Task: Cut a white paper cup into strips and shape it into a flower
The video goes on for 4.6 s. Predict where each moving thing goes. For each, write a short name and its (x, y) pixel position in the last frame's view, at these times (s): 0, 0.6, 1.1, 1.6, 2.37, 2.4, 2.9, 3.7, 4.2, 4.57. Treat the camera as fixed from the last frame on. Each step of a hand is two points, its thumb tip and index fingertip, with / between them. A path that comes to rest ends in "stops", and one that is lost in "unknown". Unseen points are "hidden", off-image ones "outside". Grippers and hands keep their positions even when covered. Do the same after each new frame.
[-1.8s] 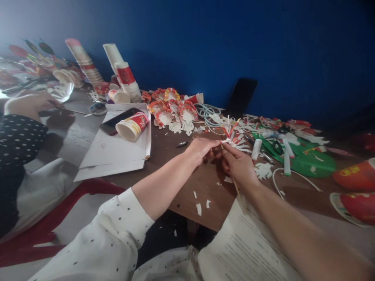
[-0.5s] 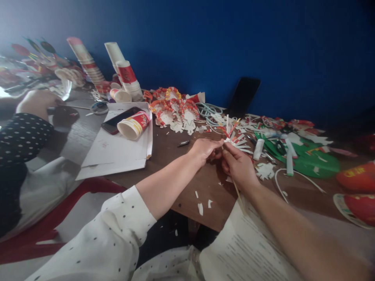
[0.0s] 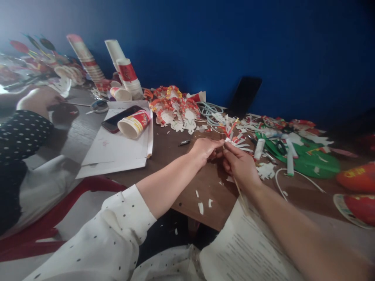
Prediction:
white paper cup cut into strips: (233, 134) (234, 134) (233, 134) (231, 136) (232, 134) (232, 134) (235, 129) (235, 130) (234, 129) (240, 130)

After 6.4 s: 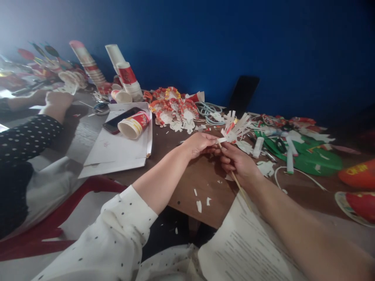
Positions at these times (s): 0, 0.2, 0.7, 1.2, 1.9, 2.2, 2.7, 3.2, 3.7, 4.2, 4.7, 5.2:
white paper cup cut into strips: (233, 130) (233, 129) (235, 126) (243, 129) (254, 117) (248, 117) stops
thin wooden stick: (233, 174) (233, 173) (233, 173) (232, 171) (237, 150) (234, 146) (235, 148) (235, 149) (236, 149) (235, 148) (235, 147) (234, 151)
left hand: (218, 142)/(222, 140) (219, 140)/(218, 140) (219, 141)/(217, 140) (219, 139)/(218, 139) (225, 119)/(225, 119) (225, 119)/(225, 118) (224, 119)/(224, 119) (224, 120)/(225, 119) (225, 120)/(225, 119) (225, 119)/(227, 118) stops
right hand: (220, 149)/(217, 143) (220, 149)/(218, 140) (221, 149)/(220, 138) (220, 148)/(218, 139) (226, 127)/(226, 120) (227, 124)/(226, 118) (227, 125)/(227, 119) (227, 125)/(227, 120) stops

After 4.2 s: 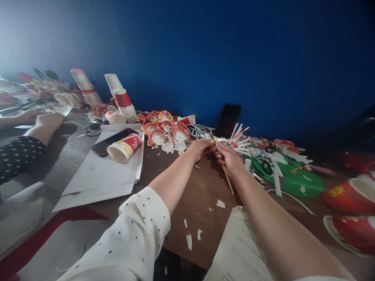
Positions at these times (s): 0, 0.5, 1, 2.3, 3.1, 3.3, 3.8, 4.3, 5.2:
thin wooden stick: (225, 170) (224, 170) (225, 173) (225, 176) (224, 178) (224, 178) (224, 178) (224, 173) (225, 172)

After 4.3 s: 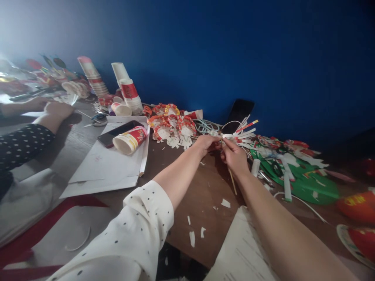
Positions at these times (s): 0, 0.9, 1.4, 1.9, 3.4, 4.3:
thin wooden stick: (230, 173) (231, 171) (228, 172) (228, 181) (225, 173) (226, 172)

